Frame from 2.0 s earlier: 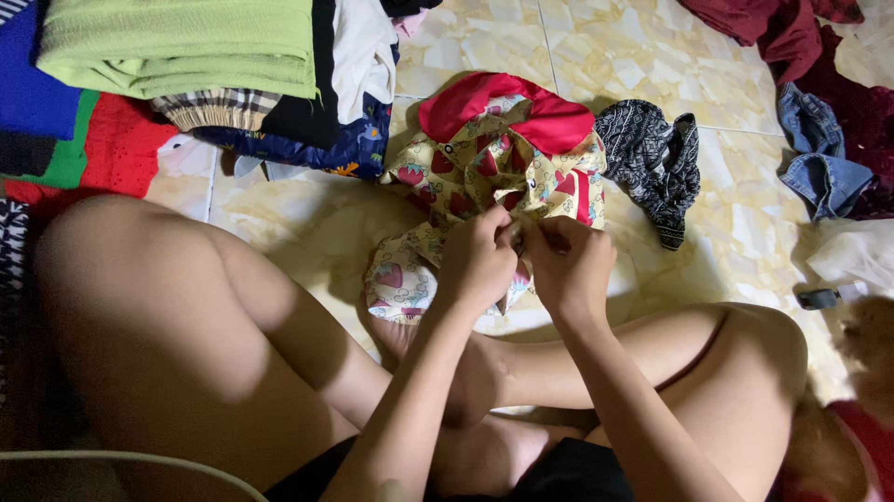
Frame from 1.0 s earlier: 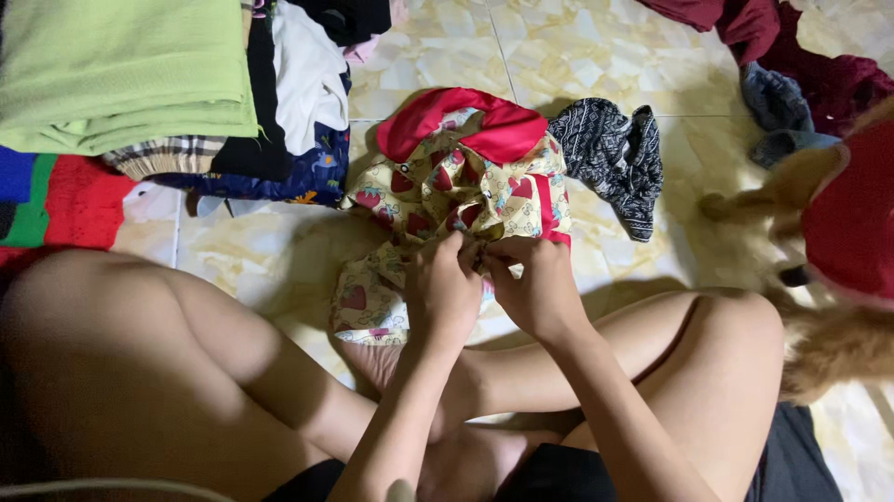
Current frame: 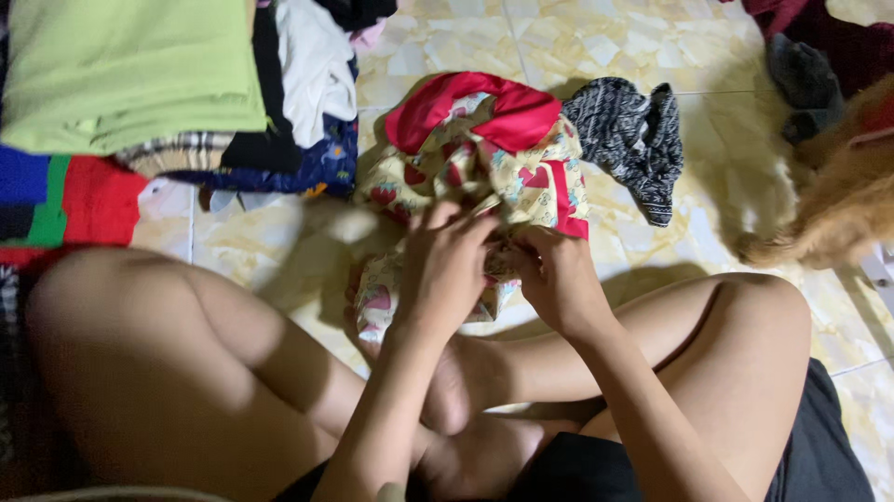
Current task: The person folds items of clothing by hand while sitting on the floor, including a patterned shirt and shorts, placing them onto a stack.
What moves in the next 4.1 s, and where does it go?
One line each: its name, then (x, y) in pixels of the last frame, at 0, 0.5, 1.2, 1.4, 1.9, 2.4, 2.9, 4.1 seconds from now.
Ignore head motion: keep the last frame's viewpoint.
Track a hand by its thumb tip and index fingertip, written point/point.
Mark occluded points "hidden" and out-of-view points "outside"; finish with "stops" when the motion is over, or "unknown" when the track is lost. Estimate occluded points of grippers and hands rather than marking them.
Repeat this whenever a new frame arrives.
strawberry-print shirt with red collar: (472, 188) (476, 185) (482, 190) (485, 194) (492, 197) (495, 200) (459, 201) (465, 223)
left hand: (477, 251)/(501, 235) (487, 265)/(536, 232) (492, 262)/(515, 242) (496, 278)/(512, 256) (523, 275)/(518, 265) (538, 292)/(546, 275) (412, 268)/(423, 250) (300, 195)/(298, 184)
right hand: (514, 262)/(510, 261) (505, 264)/(501, 265) (534, 258)/(528, 256) (540, 266)/(531, 263) (580, 219)/(578, 214) (611, 218)/(616, 219) (455, 221)/(465, 223) (646, 213)/(643, 215)

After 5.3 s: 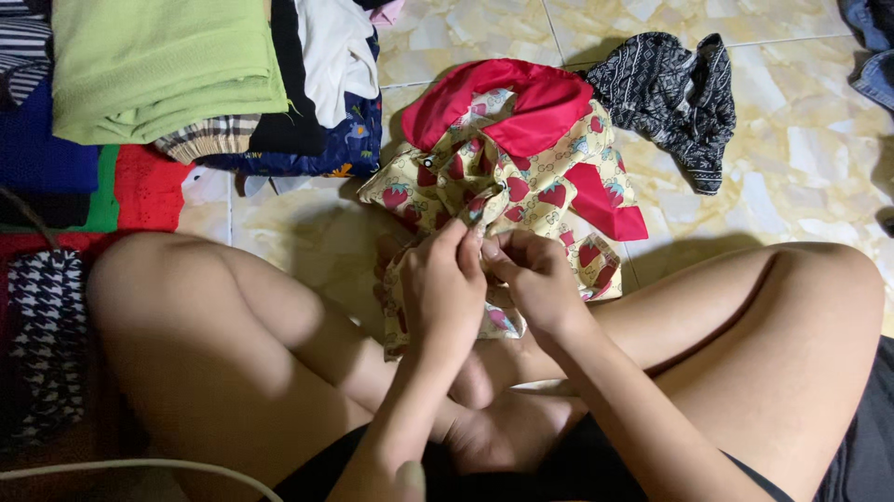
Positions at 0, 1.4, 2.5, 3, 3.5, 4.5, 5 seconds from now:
strawberry-print shirt with red collar: (503, 192) outside (556, 8) (581, 109) (579, 126) (575, 97) (588, 69)
left hand: (474, 237)/(474, 248) (311, 46)/(313, 45) outside (411, 124)/(385, 136) (360, 71)/(360, 65) outside/(458, 34) (553, 101)/(544, 82)
right hand: (480, 253)/(476, 262) (845, 103)/(829, 108) (892, 113)/(857, 124) (754, 128)/(711, 175) (834, 184)/(793, 198) (540, 153)/(467, 63) (514, 61)/(530, 78)

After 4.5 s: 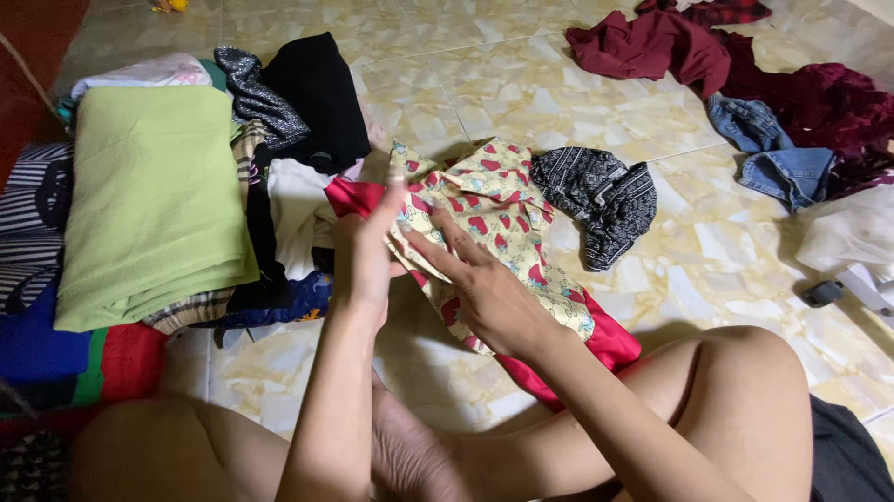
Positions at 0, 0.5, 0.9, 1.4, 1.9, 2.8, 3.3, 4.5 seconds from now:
strawberry-print shirt with red collar: (489, 244) (498, 220) (511, 256) (445, 299) (427, 167) (459, 317) (477, 214) (514, 277)
left hand: (393, 185)/(397, 204) (473, 248)/(467, 231) (489, 298)/(503, 325) (396, 329)/(398, 301) (358, 175)/(352, 143) (364, 401)/(370, 388) (347, 260)/(338, 243) (366, 316)/(350, 311)
right hand: (470, 287)/(400, 234) (438, 224)/(459, 226) (530, 188)/(527, 190) (548, 286)/(511, 310) (596, 93)/(590, 99) (501, 216)/(526, 221) (649, 134)/(656, 134) (661, 300)/(674, 301)

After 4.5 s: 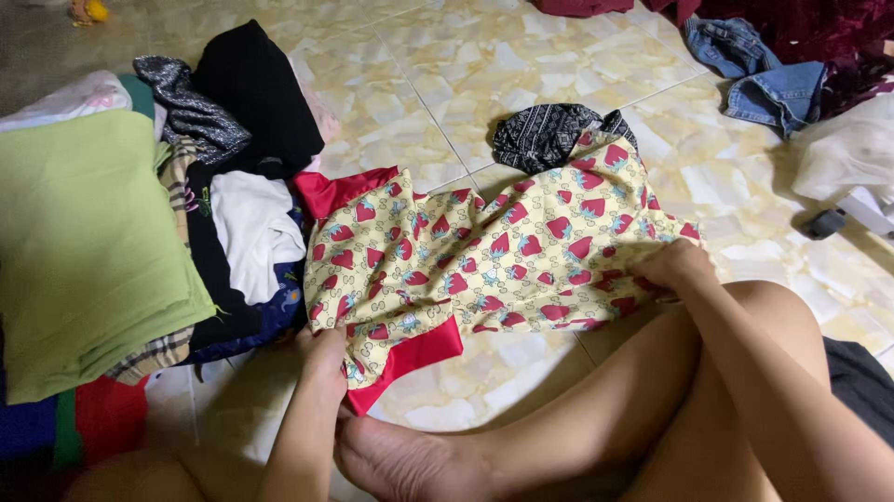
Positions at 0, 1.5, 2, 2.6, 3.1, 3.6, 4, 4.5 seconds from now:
strawberry-print shirt with red collar: (496, 258) (506, 236) (491, 67) (515, 266) (502, 252) (506, 262) (533, 251) (554, 258)
left hand: (346, 324)/(331, 320) (331, 278)/(346, 263) (299, 68)/(291, 63) (401, 356)/(393, 357) (344, 265)/(366, 254) (394, 277)/(358, 291) (530, 290)/(501, 225) (480, 297)/(459, 298)
right hand: (653, 257)/(666, 255) (806, 242)/(771, 228) outside (719, 261)/(744, 231) (496, 290)/(489, 291) (503, 285)/(505, 239) (475, 300)/(480, 288) (564, 308)/(572, 304)

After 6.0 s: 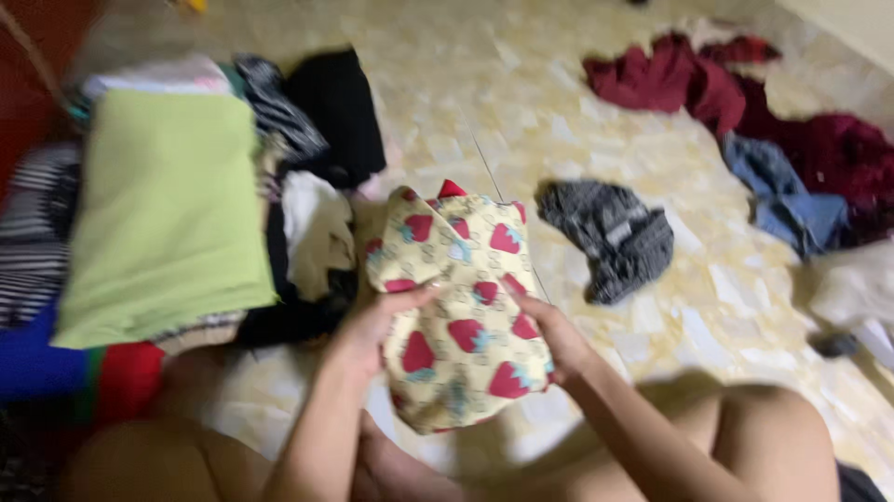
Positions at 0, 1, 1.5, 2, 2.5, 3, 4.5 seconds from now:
strawberry-print shirt with red collar: (454, 310) (129, 180) stops
black-and-white patterned shorts: (610, 234) (610, 234) (511, 245) (448, 319) (453, 301) (480, 274) (477, 258)
left hand: (466, 291)/(447, 272) (266, 198)/(232, 149) (464, 330)/(443, 293) (409, 345)/(366, 323) (454, 256)/(415, 269) (506, 221)/(493, 225) (339, 170)/(343, 141)
right hand: (493, 284)/(477, 297) (595, 322)/(605, 321) (556, 259)/(547, 250) (585, 285)/(586, 264) (439, 324)/(448, 250) (516, 223)/(491, 230) (660, 226)/(669, 209)

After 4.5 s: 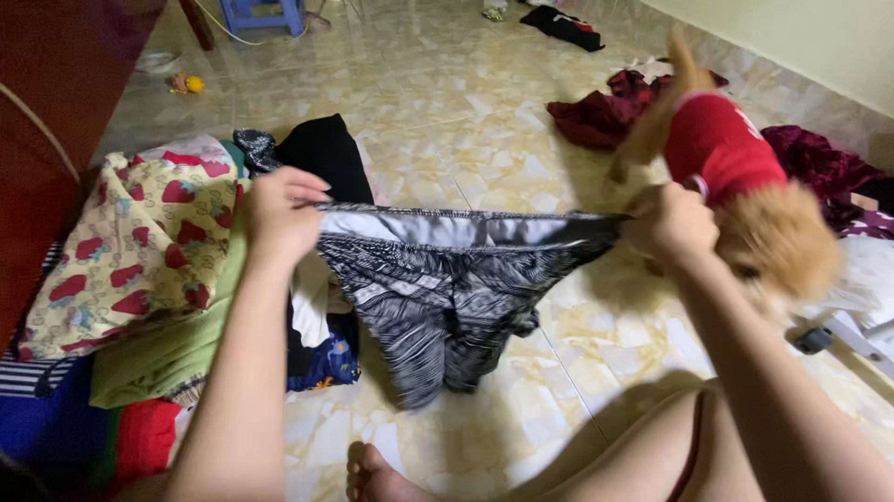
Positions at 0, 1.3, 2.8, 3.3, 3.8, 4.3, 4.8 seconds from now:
black-and-white patterned shorts: (454, 286) (469, 287) (480, 349) (472, 373) (478, 352) (508, 330) (484, 196)
left hand: (324, 221)/(325, 195) (375, 225)/(366, 198) (394, 259)/(390, 259) (463, 308)/(445, 274) (427, 292)/(424, 259) (474, 274)/(467, 253) (408, 212)/(416, 191)
right hand: (619, 238)/(625, 222) (586, 192)/(573, 202) (520, 253)/(530, 263) (494, 278)/(491, 297) (493, 274)/(495, 274) (554, 260)/(554, 253) (575, 208)/(559, 200)

